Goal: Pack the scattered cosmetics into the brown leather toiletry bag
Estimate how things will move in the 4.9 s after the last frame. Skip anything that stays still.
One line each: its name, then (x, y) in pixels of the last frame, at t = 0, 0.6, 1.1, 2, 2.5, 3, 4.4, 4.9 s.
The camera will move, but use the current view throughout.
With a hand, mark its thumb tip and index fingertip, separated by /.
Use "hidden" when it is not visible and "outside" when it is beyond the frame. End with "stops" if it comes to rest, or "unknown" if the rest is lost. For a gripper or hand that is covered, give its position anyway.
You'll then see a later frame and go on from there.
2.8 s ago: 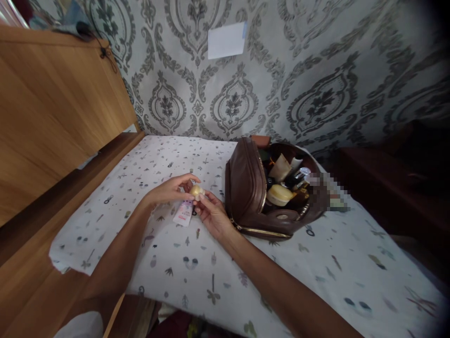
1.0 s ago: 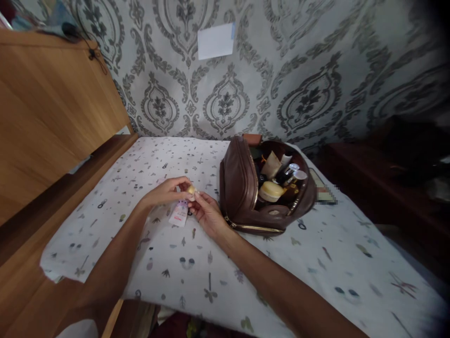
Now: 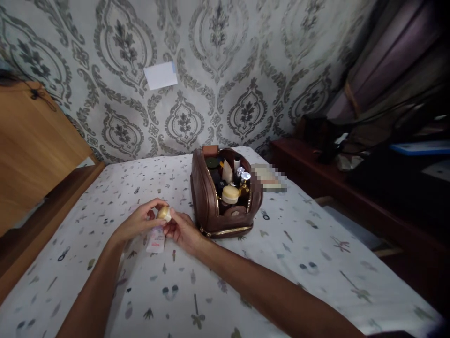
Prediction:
small cream jar with yellow lid: (165, 214) (161, 211) (166, 212) (165, 212) (165, 212) (165, 212) (175, 215) (180, 221)
left hand: (166, 219)/(169, 208) (163, 214)/(165, 205) (167, 215)/(167, 207) (167, 215)/(167, 207) (167, 215)/(167, 207) (167, 215)/(167, 207) (183, 222)/(183, 208) (187, 227)/(180, 224)
right hand: (169, 205)/(163, 219) (208, 159)/(202, 167) (214, 176)/(215, 169) (214, 175)/(209, 172) unknown

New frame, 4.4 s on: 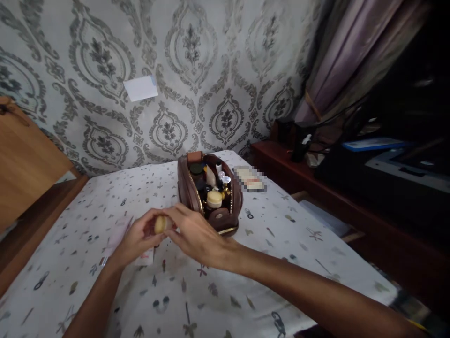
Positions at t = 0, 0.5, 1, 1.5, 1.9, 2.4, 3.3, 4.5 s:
small cream jar with yellow lid: (160, 224) (167, 230) (169, 227) (188, 185) (188, 174) (187, 159) (199, 174) (198, 179)
left hand: (168, 231)/(169, 217) (173, 235)/(166, 233) (173, 237)/(172, 229) (171, 229)/(172, 229) (170, 227)/(172, 232) (174, 231)/(176, 237) stops
right hand: (168, 232)/(159, 218) (164, 237)/(162, 229) (167, 232)/(164, 232) (184, 187)/(183, 180) (187, 169)/(181, 162) (183, 153)/(188, 158) (201, 172)/(199, 173) (202, 171)/(198, 165)

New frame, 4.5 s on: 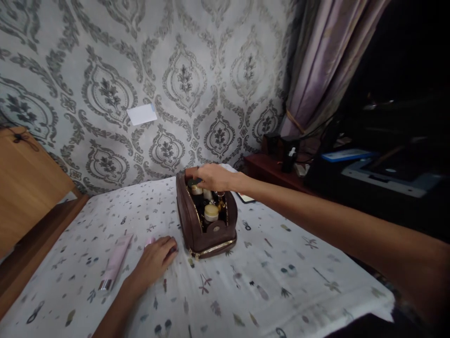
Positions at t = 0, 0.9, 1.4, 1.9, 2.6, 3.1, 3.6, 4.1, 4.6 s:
short pink and white tube: (150, 242) (150, 242) (150, 242) (150, 242) (150, 242) (150, 261) (154, 259) (153, 263) (151, 265)
left hand: (176, 249)/(176, 253) (176, 250)/(175, 254) (176, 249)/(175, 254) (177, 249)/(176, 254) (144, 238)/(141, 241) (155, 244)/(156, 240) (159, 238)/(159, 235) (160, 238)/(163, 237) (156, 237)/(161, 234)

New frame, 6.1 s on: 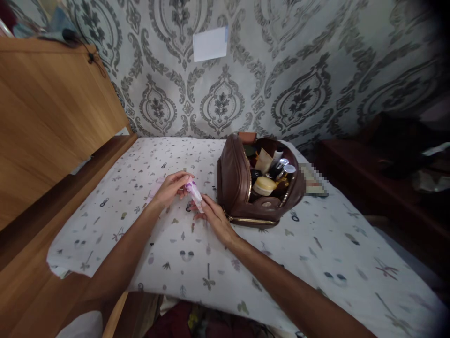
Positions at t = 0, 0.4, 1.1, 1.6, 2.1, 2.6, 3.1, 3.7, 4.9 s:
short pink and white tube: (195, 195) (196, 198) (196, 200) (201, 208) (263, 175) (289, 147) (259, 179) hidden hidden
left hand: (192, 176)/(194, 179) (193, 176)/(191, 184) (193, 178)/(193, 182) (192, 186)/(199, 184) (185, 173)/(191, 178) (197, 182)/(199, 185) (200, 185)/(202, 189) (201, 186)/(203, 190) (202, 190)/(204, 195)
right hand: (200, 200)/(192, 193) (202, 200)/(191, 200) (195, 200)/(190, 202) (195, 202)/(193, 202) (264, 185)/(261, 172) (285, 143)/(293, 121) (273, 149)/(267, 150) (256, 198)/(255, 185) (256, 196)/(248, 181)

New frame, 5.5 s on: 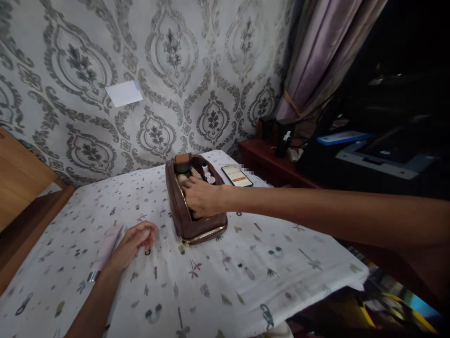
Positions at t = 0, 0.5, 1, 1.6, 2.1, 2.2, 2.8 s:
short pink and white tube: hidden (189, 182) (190, 186) (187, 191) stops
left hand: (151, 229)/(157, 231) (151, 230)/(157, 232) (151, 230)/(158, 232) (153, 231)/(159, 234) (146, 228)/(153, 230) (136, 223)/(143, 224) (121, 230)/(110, 230)
right hand: (192, 214)/(191, 202) (190, 179)/(188, 182) (192, 185)/(190, 192) (191, 190)/(186, 191) (189, 189)/(187, 189) (190, 185)/(188, 189) (170, 247)/(178, 252)

